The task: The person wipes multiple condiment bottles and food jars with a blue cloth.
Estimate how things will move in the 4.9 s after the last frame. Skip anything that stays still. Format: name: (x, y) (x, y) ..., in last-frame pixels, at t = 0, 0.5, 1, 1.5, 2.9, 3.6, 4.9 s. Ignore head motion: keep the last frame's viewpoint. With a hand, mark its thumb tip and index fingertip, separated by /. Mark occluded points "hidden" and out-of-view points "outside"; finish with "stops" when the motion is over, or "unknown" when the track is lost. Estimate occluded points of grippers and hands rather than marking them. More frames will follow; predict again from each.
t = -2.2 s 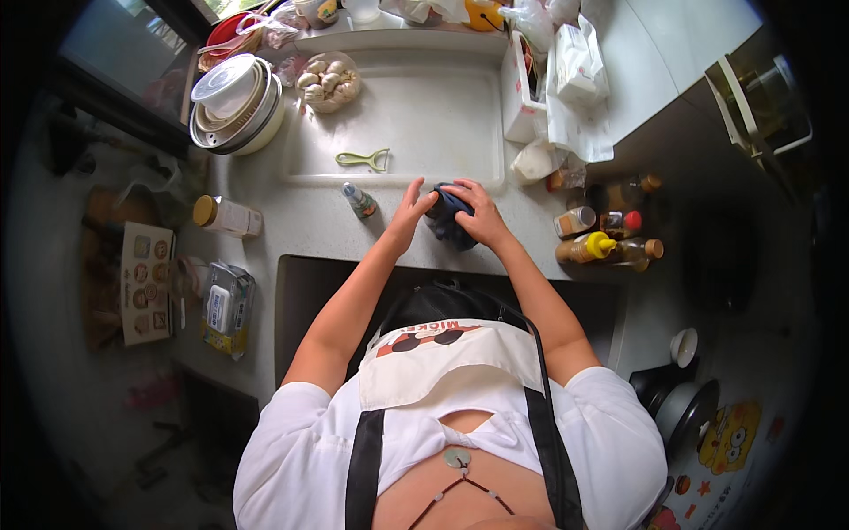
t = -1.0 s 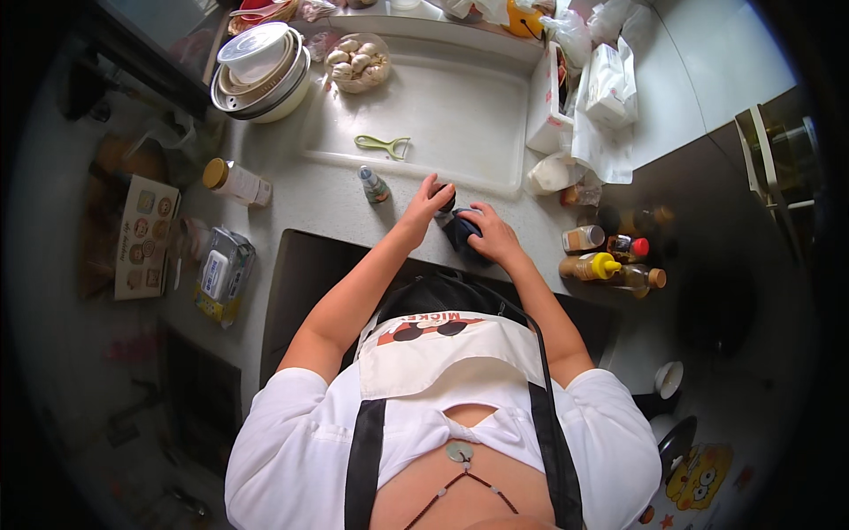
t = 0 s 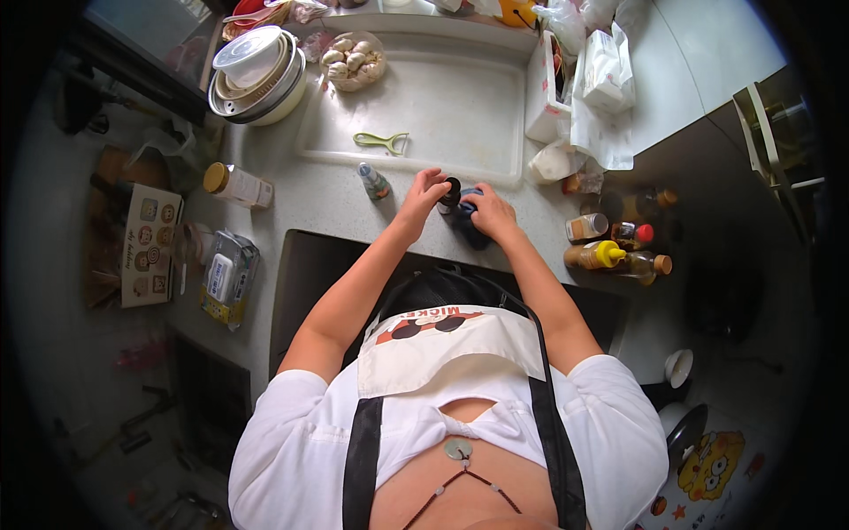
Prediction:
blue cloth: (468, 219) (468, 212) (472, 208) (479, 216) (482, 227) (523, 247) (659, 343)
dark bottle with black cap and blue label: (450, 197) (452, 196) (455, 200) (452, 206) (439, 194) (449, 210) (662, 310)
left hand: (447, 182)/(440, 171) (451, 186)/(437, 181) (454, 191)/(437, 181) (450, 190)/(440, 186) (424, 185)/(424, 178) (449, 211)/(448, 196) (661, 320)/(664, 304)
right hand: (477, 212)/(463, 196) (475, 204)/(457, 185) (483, 201)/(465, 182) (483, 210)/(467, 197) (490, 217)/(483, 193) (536, 250)/(538, 224) (665, 343)/(675, 329)

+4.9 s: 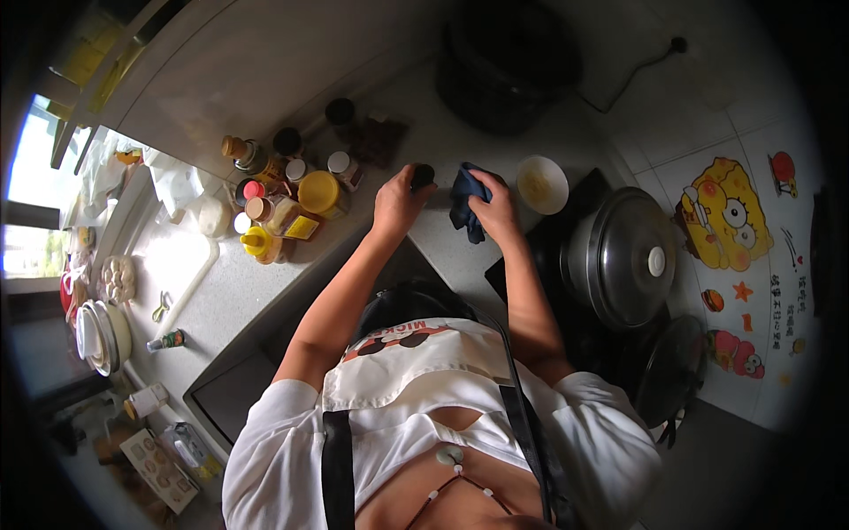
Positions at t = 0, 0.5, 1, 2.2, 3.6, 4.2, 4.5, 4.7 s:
blue cloth: (467, 203) (458, 202) (412, 242) (250, 305) (203, 307) (219, 307) (236, 304) (242, 301)
dark bottle with black cap and blue label: (421, 179) (412, 162) (412, 171) stops
small green-labeled bottle with gray cap: (168, 341) (168, 341) (168, 341) (177, 327) (166, 304) (173, 303) (206, 300) (216, 298)
left hand: (431, 187)/(418, 171) (425, 169)/(407, 149) (358, 230)/(351, 211) (189, 320)/(181, 323) (183, 307)/(176, 284) (189, 305)/(181, 286) (225, 302)/(208, 286) (232, 300)/(216, 284)
right hand: (473, 195)/(472, 170) (464, 195)/(463, 171) (415, 232)/(398, 214) (251, 299)/(237, 281) (213, 302)/(188, 304) (228, 301)/(205, 293) (245, 296)/(224, 285) (252, 293)/(232, 278)

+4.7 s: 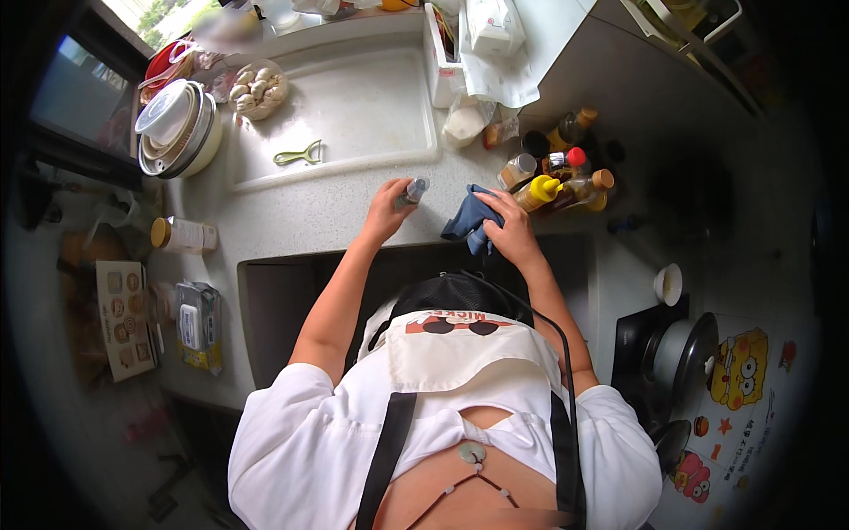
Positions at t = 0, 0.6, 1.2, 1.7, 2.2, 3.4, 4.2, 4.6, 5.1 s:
blue cloth: (470, 220) (467, 220) (424, 205) (419, 201) (433, 212) (415, 190) stops
small green-labeled bottle with gray cap: (411, 193) (401, 188) (400, 183) (402, 178) (405, 178) (399, 171) (394, 173) (389, 175) (393, 187)
left hand: (415, 207)/(410, 180) (418, 206)/(411, 174) (407, 200)/(402, 181) (400, 186)/(393, 181) (397, 169)/(391, 161) (396, 168)/(390, 174) (398, 180)/(389, 162) (396, 177)/(387, 159) (390, 188)/(392, 166)
right hand: (489, 221)/(479, 194) (482, 222)/(476, 195) (431, 205)/(416, 174) (424, 201)/(409, 173) (437, 206)/(423, 182) (420, 187)/(404, 160) (422, 187)/(404, 170) stops

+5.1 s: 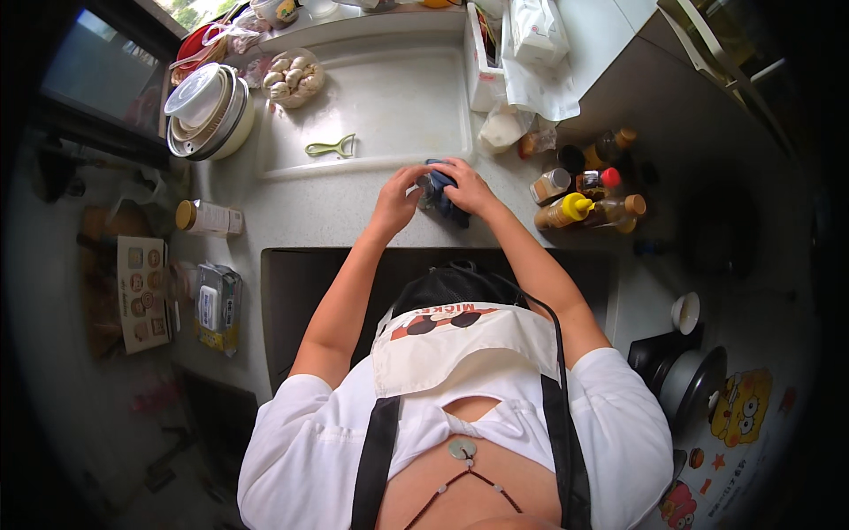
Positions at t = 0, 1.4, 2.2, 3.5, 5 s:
blue cloth: (444, 193) (537, 271) (653, 321) (635, 287) (417, 187)
small green-labeled bottle with gray cap: (426, 192) (538, 236) (648, 276) hidden hidden
left hand: (422, 190)/(426, 168) (536, 250)/(542, 228) (643, 289)/(644, 273) (569, 266)/(572, 253) (302, 206)/(297, 200)
right hand: (449, 189)/(434, 168) (562, 266)/(549, 242) (662, 324)/(669, 310) (647, 298)/(647, 268) (383, 135)/(382, 129)

